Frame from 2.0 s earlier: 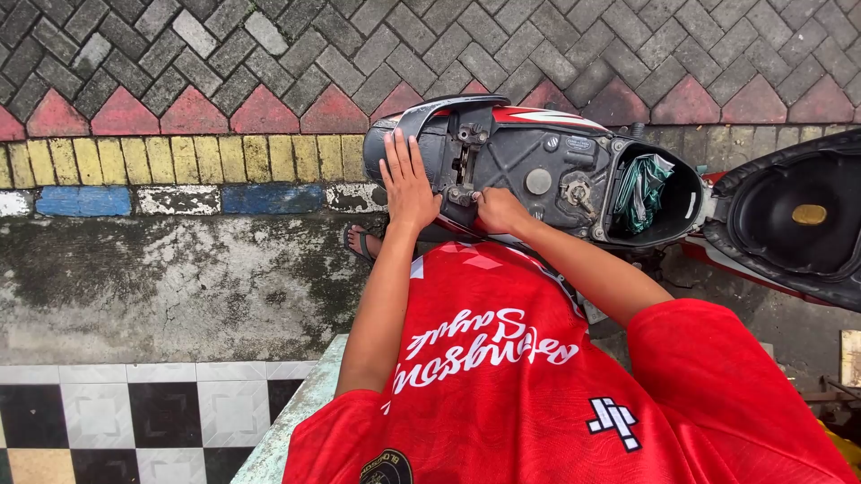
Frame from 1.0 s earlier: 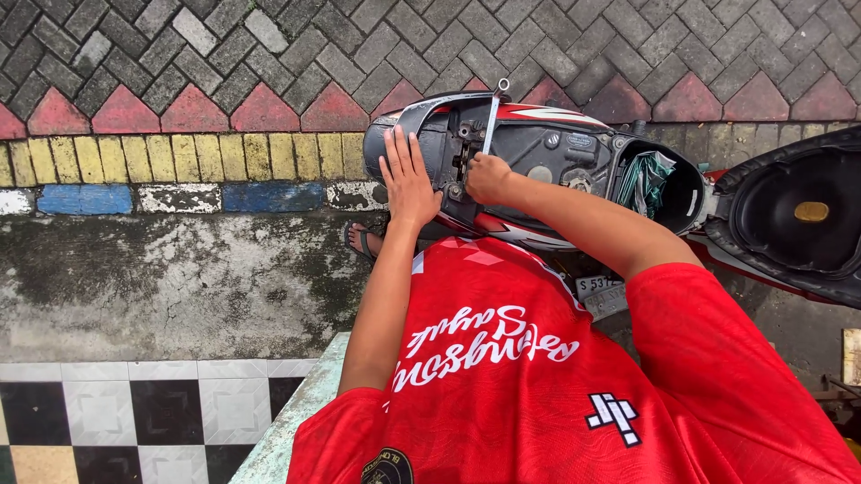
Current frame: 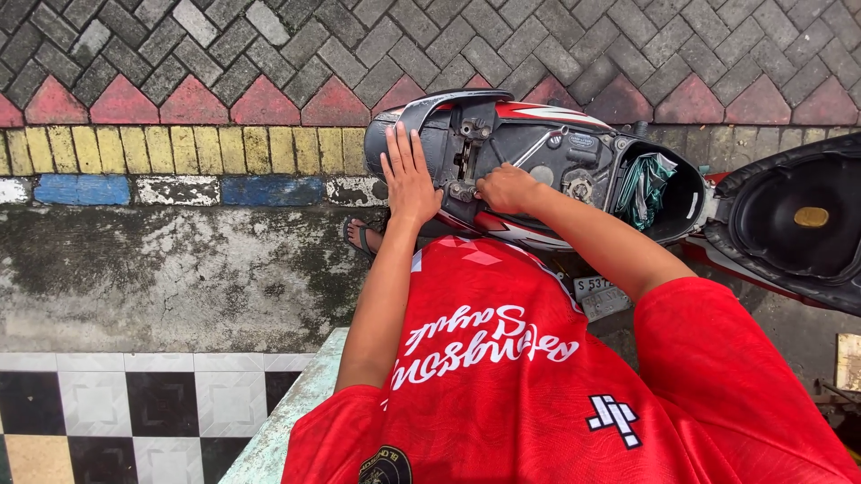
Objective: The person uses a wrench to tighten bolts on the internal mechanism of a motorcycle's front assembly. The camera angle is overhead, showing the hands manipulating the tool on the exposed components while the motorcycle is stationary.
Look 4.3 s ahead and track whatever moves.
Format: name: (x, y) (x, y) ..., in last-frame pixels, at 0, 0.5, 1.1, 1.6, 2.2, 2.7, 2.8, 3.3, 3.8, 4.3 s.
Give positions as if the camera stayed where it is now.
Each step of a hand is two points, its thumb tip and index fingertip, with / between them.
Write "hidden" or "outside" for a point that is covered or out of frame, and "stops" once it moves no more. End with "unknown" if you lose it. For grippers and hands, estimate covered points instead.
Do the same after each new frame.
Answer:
silver offset ring wrench: (521, 160) (494, 136) (529, 197) (497, 137) (511, 223) (529, 168) (522, 157) (518, 156) (515, 152) (513, 147)
right hand: (480, 195)/(486, 191) (471, 191)/(482, 183) (477, 193)/(489, 200) (473, 192)/(479, 184) (470, 191)/(475, 205) (479, 194)/(489, 193) (477, 195)/(485, 190) (465, 192)/(482, 190) (481, 183)/(483, 199) (478, 192)/(485, 187)

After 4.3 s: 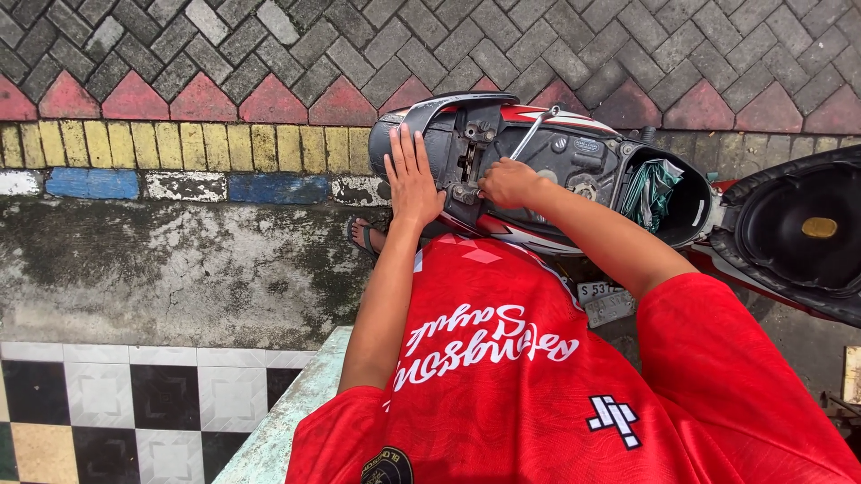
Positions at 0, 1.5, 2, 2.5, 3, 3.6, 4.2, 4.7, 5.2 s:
silver offset ring wrench: (518, 149) (503, 139) (520, 219) (542, 186) (509, 141) (521, 222) (530, 161) (501, 138) (515, 225)
right hand: (482, 194)/(489, 189) (476, 195)/(485, 187) (474, 193)/(480, 206) (486, 190)/(495, 196) (476, 194)/(487, 187) (475, 192)/(483, 204) (484, 194)/(493, 190) (478, 197)/(484, 185) (475, 190)/(486, 202)

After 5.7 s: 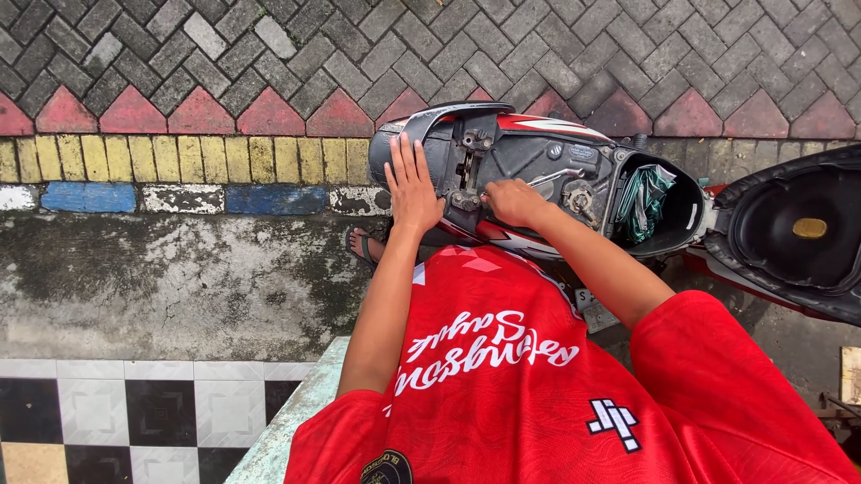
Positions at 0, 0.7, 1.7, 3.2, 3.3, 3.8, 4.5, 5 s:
silver offset ring wrench: (535, 183) (505, 151) (513, 235) (517, 159) (525, 183) (528, 219) (505, 150) (484, 147)
right hand: (484, 199)/(494, 198) (472, 204)/(483, 195) (498, 226)/(499, 220) (493, 186)/(500, 175) (494, 190)/(510, 189) (503, 202)/(506, 217) (489, 176)/(498, 169) (474, 181)/(481, 165)

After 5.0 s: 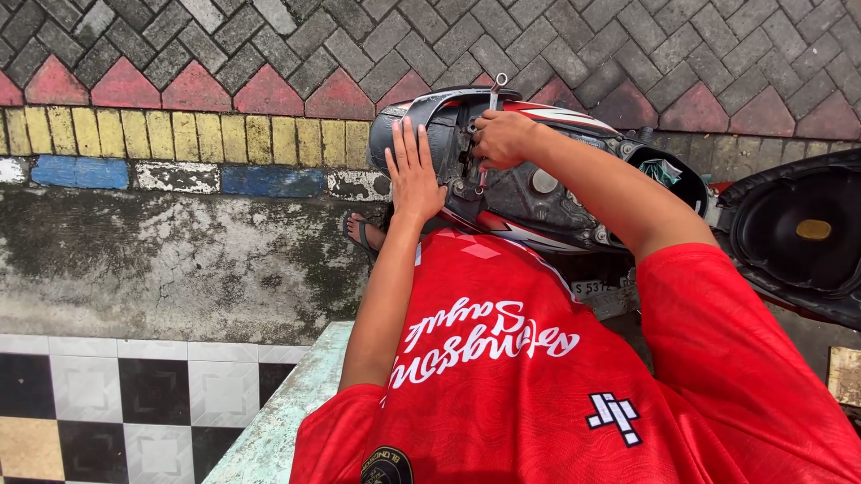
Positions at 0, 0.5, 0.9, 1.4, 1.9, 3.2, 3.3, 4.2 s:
silver offset ring wrench: (488, 134) (472, 139) (520, 156) (526, 219) (523, 159) (530, 221) (538, 204) (507, 144)
right hand: (477, 170)/(485, 153) (474, 174)/(475, 158) (494, 171)/(504, 168) (510, 206)/(510, 217) (498, 184)/(511, 171) (508, 201)/(508, 220) (511, 196)/(518, 208) (487, 172)/(498, 160)

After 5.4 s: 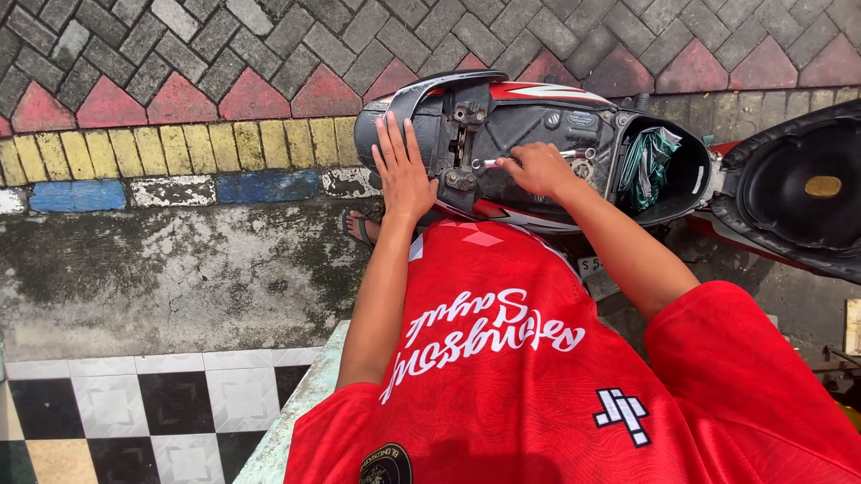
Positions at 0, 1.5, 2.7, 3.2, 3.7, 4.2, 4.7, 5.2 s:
silver offset ring wrench: (534, 160) (581, 177) (487, 125) (484, 127) (480, 124) (513, 131) (519, 131) (483, 167)
left hand: (433, 182)/(407, 119) (431, 182)/(409, 120) (414, 167)/(391, 121) (414, 125)/(399, 86) stops
right hand: (499, 159)/(515, 168) (567, 164)/(576, 162) (472, 121)/(472, 111) (466, 122)/(467, 112) (460, 124)/(465, 115) (498, 119)/(497, 109) (496, 127)/(494, 118) (475, 146)/(469, 156)

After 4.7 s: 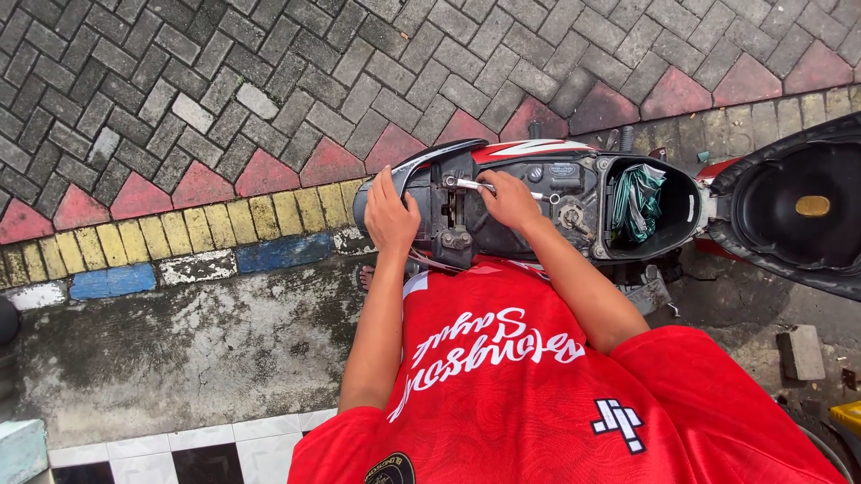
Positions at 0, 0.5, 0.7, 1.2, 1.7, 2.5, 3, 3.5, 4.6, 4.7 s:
silver offset ring wrench: (503, 190) (477, 223) (484, 214) (506, 181) (489, 210) (504, 191) (502, 179) (494, 221) (483, 219) (487, 215)
right hand: (481, 189)/(478, 181) (466, 205)/(462, 214) (477, 196)/(473, 206) (482, 183)/(487, 182) (470, 197)/(473, 204) (474, 186)/(477, 187) (467, 179)/(474, 182) (474, 198)/(472, 210) (464, 190)/(460, 206) (471, 186)/(466, 199)

